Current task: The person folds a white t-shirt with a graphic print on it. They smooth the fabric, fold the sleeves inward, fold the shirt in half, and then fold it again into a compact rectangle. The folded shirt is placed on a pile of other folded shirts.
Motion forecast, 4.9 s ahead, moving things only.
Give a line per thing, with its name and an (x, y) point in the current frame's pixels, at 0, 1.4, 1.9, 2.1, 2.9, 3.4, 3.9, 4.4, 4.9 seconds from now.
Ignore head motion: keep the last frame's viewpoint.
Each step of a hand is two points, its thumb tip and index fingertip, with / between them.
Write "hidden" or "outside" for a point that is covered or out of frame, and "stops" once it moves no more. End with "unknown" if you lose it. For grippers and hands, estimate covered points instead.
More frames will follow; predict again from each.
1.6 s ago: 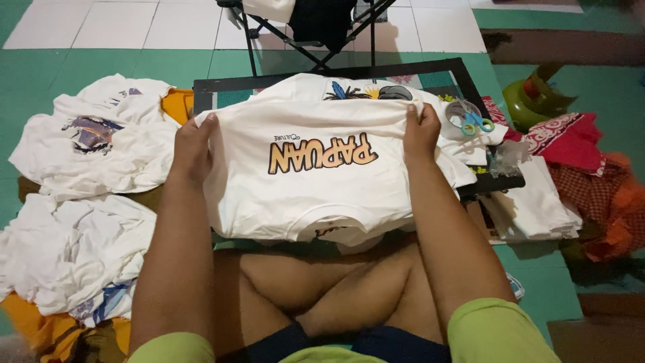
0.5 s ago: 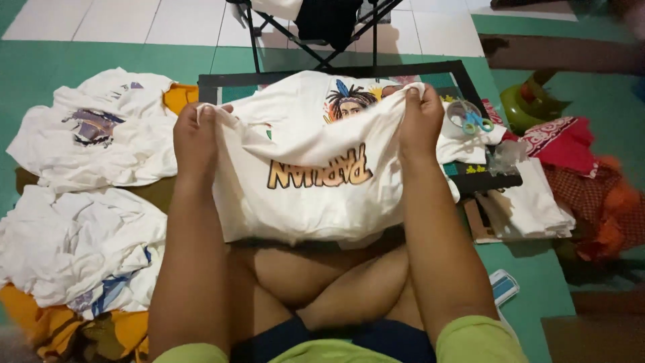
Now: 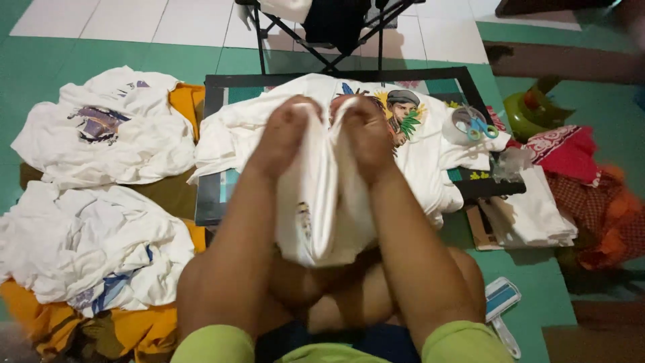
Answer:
white t-shirt with PAPUAN lettering: (322, 187) (357, 180) (320, 159) (317, 194) (337, 72) (345, 160) (348, 179) (337, 177) (337, 178)
left hand: (302, 98)/(320, 106) (335, 193)/(338, 177) (293, 73)/(285, 81) (345, 129)/(351, 120) (251, 25)/outside (298, 209)/(315, 191) (306, 166)/(299, 147) (303, 139)/(300, 137) (310, 129)/(314, 124)
right hand: (345, 105)/(333, 106) (402, 73)/(399, 94) (418, 138)/(414, 84) (349, 138)/(345, 101) (459, 16)/(467, 4) (436, 200)/(428, 193) (395, 184)/(394, 176) (354, 146)/(354, 144) (352, 143)/(355, 143)

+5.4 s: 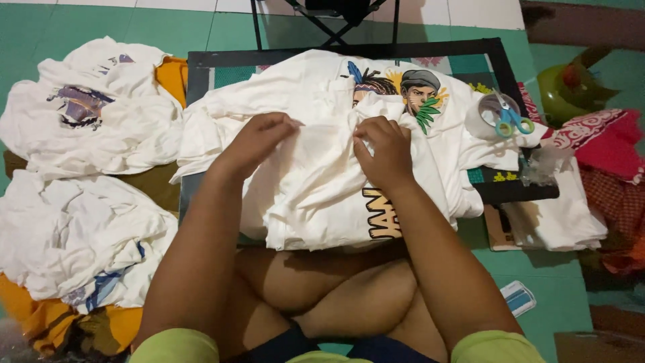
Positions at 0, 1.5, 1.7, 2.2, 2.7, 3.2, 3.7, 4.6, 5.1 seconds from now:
white t-shirt with PAPUAN lettering: (333, 182) (351, 186) (354, 187) (338, 182) (332, 166) (331, 172) (315, 167) (315, 167) (320, 175)
left hand: (295, 130)/(292, 139) (362, 110)/(358, 92) (366, 145)/(367, 130) (341, 116)/(338, 103) (288, 74)/(291, 73) (303, 103)/(300, 111) (270, 86)/(263, 82) (289, 114)/(267, 115) (267, 107)/(265, 113)
right hand: (356, 139)/(358, 138) (409, 123)/(409, 104) (412, 122)/(413, 106) (389, 125)/(387, 107) (379, 123)/(378, 112) (353, 95)/(356, 101) (342, 87)/(344, 88) (328, 93)/(341, 89) (340, 86)/(347, 95)

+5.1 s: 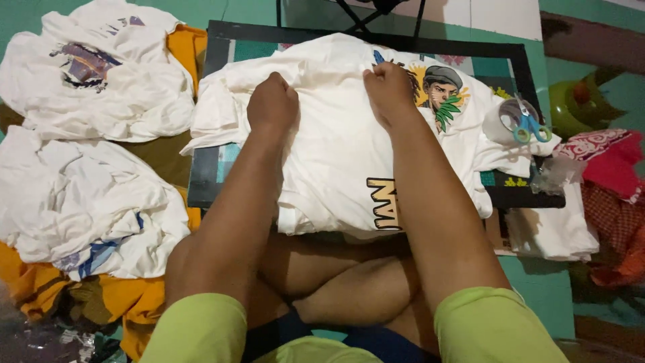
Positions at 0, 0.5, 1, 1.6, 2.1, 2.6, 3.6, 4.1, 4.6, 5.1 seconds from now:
white t-shirt with PAPUAN lettering: (335, 161) (340, 155) (350, 179) (373, 179) (384, 177) (341, 170) (315, 172) (328, 185) (315, 181) (314, 177)
left hand: (289, 86)/(285, 93) (319, 89)/(331, 44) (313, 117)/(322, 107) (341, 150)/(348, 131) (373, 180)/(371, 152) (308, 113)/(339, 119) (278, 128)/(273, 140) (321, 172)/(292, 147) (297, 226)/(280, 205) (371, 198)/(376, 167)
right hand: (366, 73)/(372, 83) (359, 76)/(355, 73) (371, 123)/(369, 117) (419, 177)/(429, 159) (442, 205)/(445, 206) (329, 230)/(340, 217) (298, 240)/(297, 234) (349, 216)/(347, 208) (334, 219)/(337, 185) (332, 223)/(334, 187)

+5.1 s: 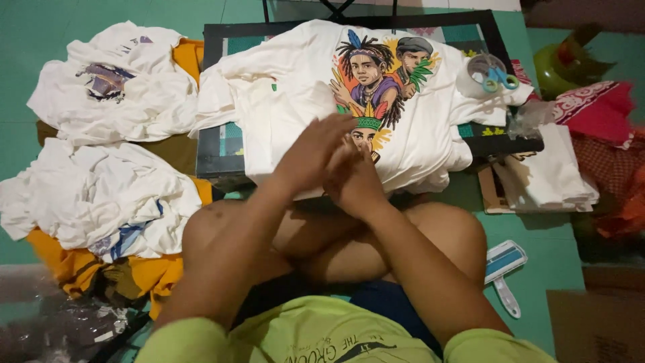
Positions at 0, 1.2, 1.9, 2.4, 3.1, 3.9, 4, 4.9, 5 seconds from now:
white t-shirt with PAPUAN lettering: (297, 136) (346, 152) (335, 135) (344, 123) (349, 137) (337, 119) (334, 121) (326, 122) (326, 122)
left hand: (346, 145)/(349, 118) (354, 139)/(355, 119) (304, 121)/(276, 112) (304, 111)/(292, 98) (336, 143)/(329, 89) (317, 108)/(305, 97) (321, 109)/(307, 97) (316, 117)/(301, 89) (316, 120)/(304, 91)
right hand: (320, 180)/(319, 147) (387, 131)/(390, 125) (368, 122)/(377, 109) (380, 111)/(381, 96) (379, 112)/(374, 111) (374, 113)/(369, 109) (373, 116)/(370, 112) (334, 138)/(344, 118) (331, 145)/(341, 125)

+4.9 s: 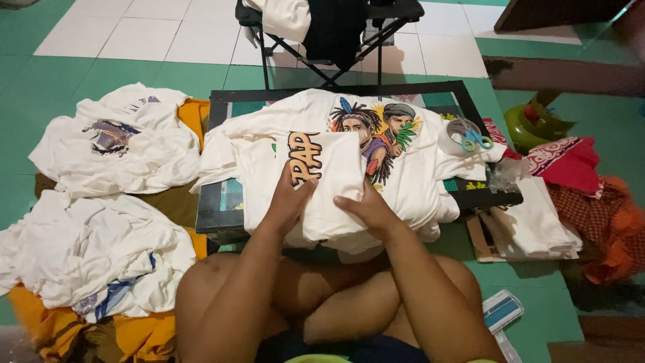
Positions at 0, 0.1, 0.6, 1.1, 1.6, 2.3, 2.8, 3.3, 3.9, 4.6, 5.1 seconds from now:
white t-shirt with PAPUAN lettering: (324, 184) (324, 183) (330, 198) (326, 200) (326, 189) (337, 185) (394, 191) outside (537, 216) (546, 214) (546, 214)
left hand: (315, 180)/(300, 153) (315, 181)/(303, 155) (294, 167)/(296, 155) (288, 167)/(285, 152) (278, 167)/(274, 155) (283, 165)/(285, 161) (351, 192)/(338, 172) (358, 200)/(343, 175) (358, 199)/(347, 176) (357, 200)/(343, 177) (343, 195)/(328, 169)
right hand: (332, 198)/(340, 179) (330, 205)/(338, 185) (336, 216)/(334, 198) (343, 209)/(340, 198) (353, 195)/(351, 181) (357, 197)/(365, 182) (405, 189)/(414, 175) outside (552, 236)/(569, 238) (500, 167)/(509, 153) (354, 173)/(368, 153)

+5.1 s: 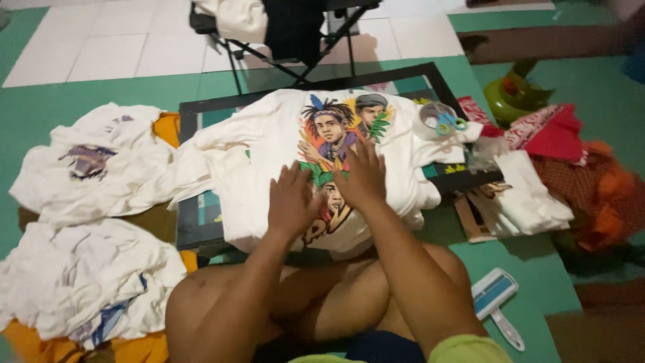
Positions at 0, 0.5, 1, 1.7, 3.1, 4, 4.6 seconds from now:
tape roll with blue scissors: (438, 121) (438, 121) (438, 121) (438, 121) (436, 85) stops
left hand: (324, 195)/(307, 169) (263, 132)/(248, 141) (276, 142)/(262, 144) (260, 125)/(251, 134) (265, 145)/(236, 157) (279, 125)/(265, 139) (283, 116)/(275, 114)
right hand: (333, 171)/(345, 148) (372, 146)/(393, 132) (374, 149)/(390, 139) (358, 156)/(363, 144) (425, 101)/(435, 92) (346, 169)/(345, 161) (323, 121)/(307, 85)

